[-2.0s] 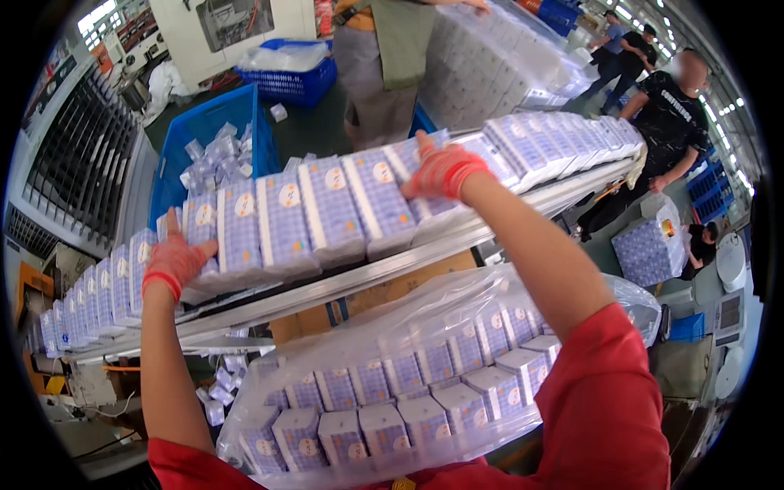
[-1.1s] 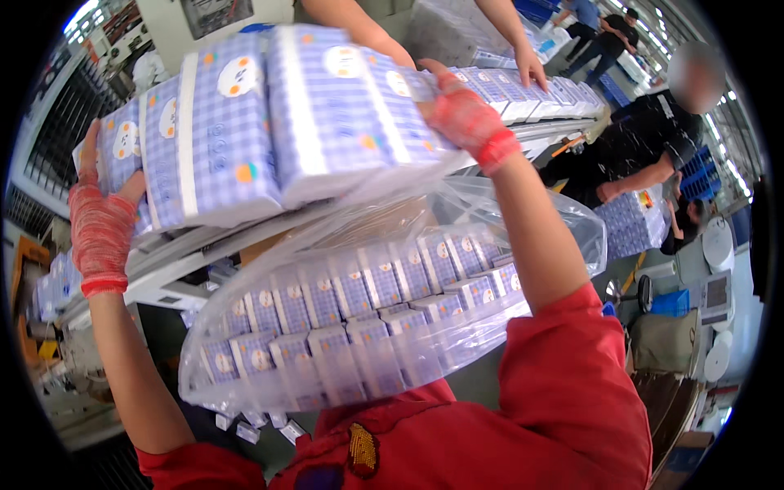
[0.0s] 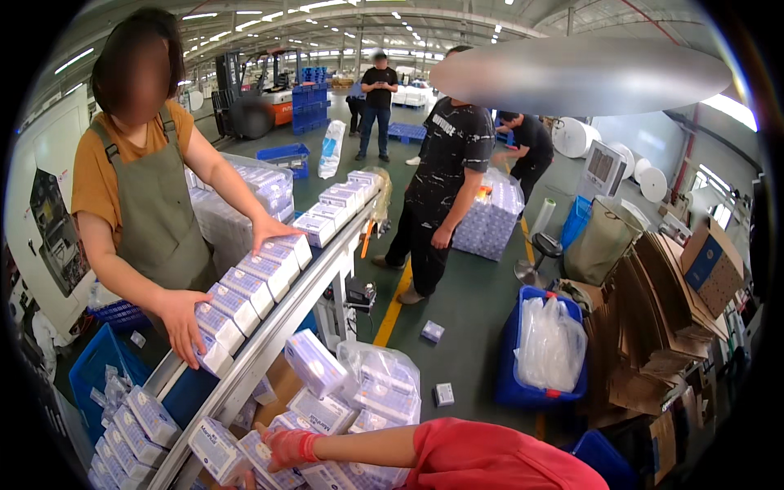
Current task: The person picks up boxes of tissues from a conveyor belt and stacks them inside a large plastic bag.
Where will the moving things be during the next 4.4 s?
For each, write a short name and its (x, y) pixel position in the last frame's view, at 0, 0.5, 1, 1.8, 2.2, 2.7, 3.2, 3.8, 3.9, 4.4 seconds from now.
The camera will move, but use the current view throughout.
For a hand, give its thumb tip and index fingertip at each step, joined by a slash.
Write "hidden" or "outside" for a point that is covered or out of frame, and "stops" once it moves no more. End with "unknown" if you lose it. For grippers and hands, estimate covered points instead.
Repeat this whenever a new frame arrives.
row of purple tissue packs: (288, 439) (275, 468) (278, 473) (275, 465) outside outside outside (262, 484) (257, 489) (263, 483)
purple tissue pack: (220, 451) (214, 445) (230, 433) (232, 433) (184, 463) outside outside outside outside outside
purple tissue pack: hidden outside outside outside outside outside (305, 397) (300, 422) (301, 407) (321, 412)
left hand: (242, 486)/(235, 470) (252, 470)/(229, 466) (253, 472)/(233, 465) (245, 456)/(216, 445) (194, 484)/(158, 464) outside outside outside outside outside
right hand: (270, 471)/(259, 426) (288, 473)/(285, 454) (299, 442)/(290, 411) (312, 431)/(308, 394) (323, 476)/(311, 436) outside/(289, 455) (322, 387)/(316, 343) (316, 419)/(307, 396) (323, 407)/(320, 367) (348, 413)/(332, 381)

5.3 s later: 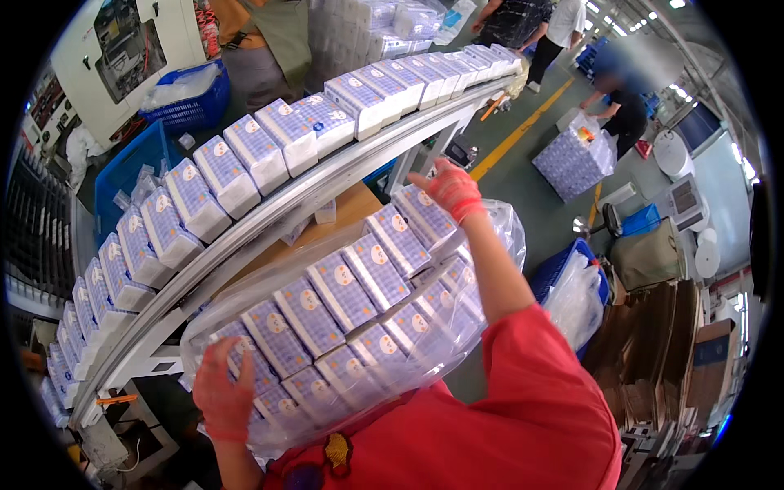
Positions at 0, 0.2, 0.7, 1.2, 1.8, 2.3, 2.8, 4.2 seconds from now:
row of purple tissue packs: (328, 300) (319, 314) (325, 307) (335, 301) (331, 296) (306, 304) (326, 302) (326, 302)
large clear plastic bag: (355, 331) (355, 331) (355, 331) (355, 331) (363, 264) (360, 286) (375, 279) (375, 279)
purple tissue pack: (426, 216) (405, 226) (425, 242) hidden hidden hidden hidden hidden
left hand: (230, 358)/(219, 348) (217, 351)/(199, 355) (222, 361)/(210, 356) (345, 279)/(327, 257) (408, 267)/(386, 251) (392, 242)/(377, 235) (282, 204)/(274, 185) (362, 182)/(298, 140)
right hand: (381, 205)/(395, 187) (388, 226)/(407, 205) (416, 255)/(410, 215) (411, 283)/(394, 260) (436, 121)/(435, 120) (451, 254)/(463, 239) (305, 138)/(325, 121) (437, 131)/(471, 42)

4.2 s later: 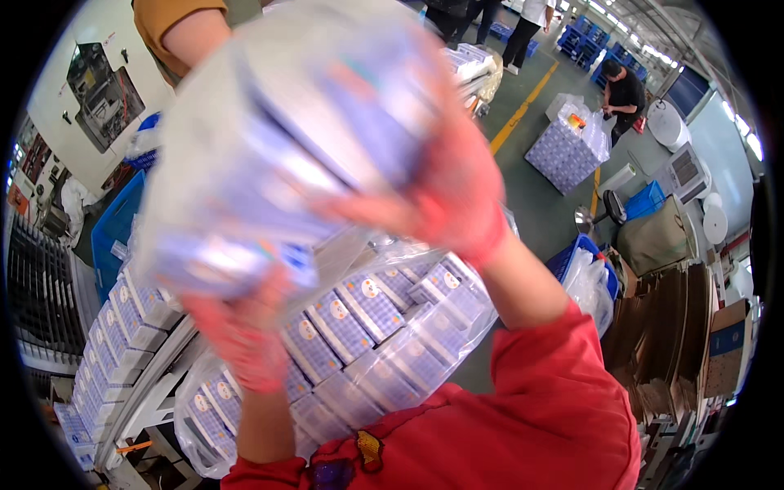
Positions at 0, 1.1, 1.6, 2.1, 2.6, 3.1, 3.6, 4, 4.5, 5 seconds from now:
row of purple tissue packs: (312, 343) (334, 328) (300, 350) (305, 354) (307, 330) (308, 349) stops
large clear plastic bag: (343, 355) (343, 355) (343, 355) (343, 355) (343, 355) (349, 323) (347, 316) (415, 308) (331, 370) (323, 377)
purple tissue pack: (343, 110) (429, 215) (453, 180) (491, 252) (444, 217) (408, 243) (407, 260) (397, 250) hidden hidden
left hand: (280, 268)/(213, 236) (404, 248)/(365, 247) (426, 251)/(391, 253) (372, 321)/(346, 302) (420, 250)/(415, 236) (390, 245)/(379, 243) (394, 204)/(382, 161) (470, 151)/(452, 159) (228, 452)/(222, 458) (250, 470)/(233, 461)
right hand: (331, 213)/(365, 77) (451, 234)/(453, 202) (468, 183)/(455, 160) (521, 263)/(493, 227) (445, 244)/(465, 211) (423, 267)/(421, 237) (426, 289)/(424, 265) (402, 255)/(404, 235) (483, 333)/(491, 305) (242, 446)/(213, 427)

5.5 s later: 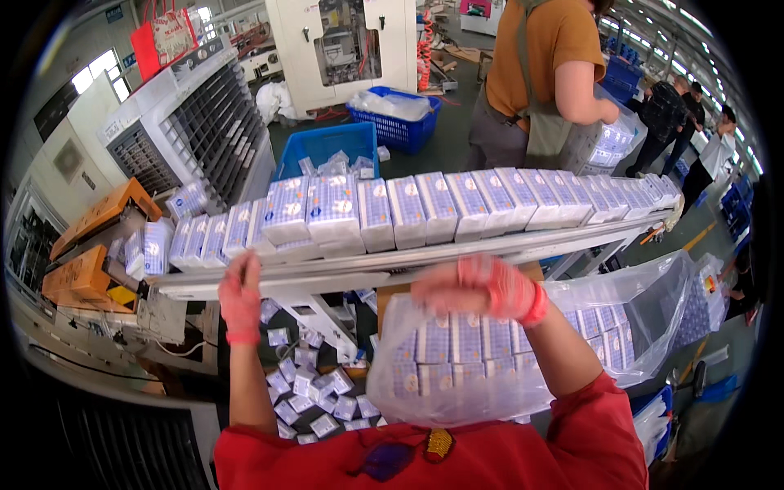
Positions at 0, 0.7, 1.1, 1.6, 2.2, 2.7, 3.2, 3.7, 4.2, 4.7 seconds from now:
small white tissue packet: (245, 230) (318, 128) hidden hidden hidden hidden hidden hidden hidden hidden
row of purple tissue packs: hidden hidden (429, 212) (425, 213) (437, 212) (451, 213) (444, 198) (458, 163) hidden hidden
short row of purple tissue packs: hidden hidden hidden hidden hidden hidden hidden (303, 219) (341, 221) (349, 223)
left hand: (263, 265)/(264, 259) (285, 173)/(269, 158) (316, 237)/(290, 220) (311, 228)/(295, 224) (381, 224)/(341, 198) (394, 215)/(367, 186) (374, 203)/(351, 173) (389, 141)/(359, 117) (316, 243)/(304, 220) (276, 240)/(251, 236)
right hand: (434, 311)/(415, 289) (384, 124)/(394, 104) (537, 196)/(547, 188) (497, 205)/(526, 179) (506, 200)/(523, 176) (508, 201)/(520, 174) (508, 186)/(524, 157) (535, 163)/(558, 146) (388, 243)/(406, 203) (438, 207)/(450, 193)

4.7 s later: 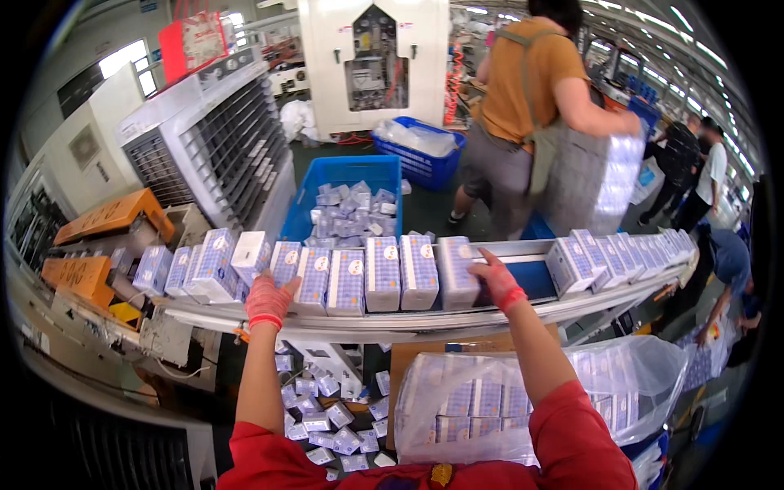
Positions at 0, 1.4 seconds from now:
large clear plastic bag: (527, 404) (543, 397)
short row of purple tissue packs: (374, 274) (541, 283)
left hand: (294, 282)/(268, 272) outside
right hand: (468, 267)/(478, 250) (640, 348)/(652, 313)

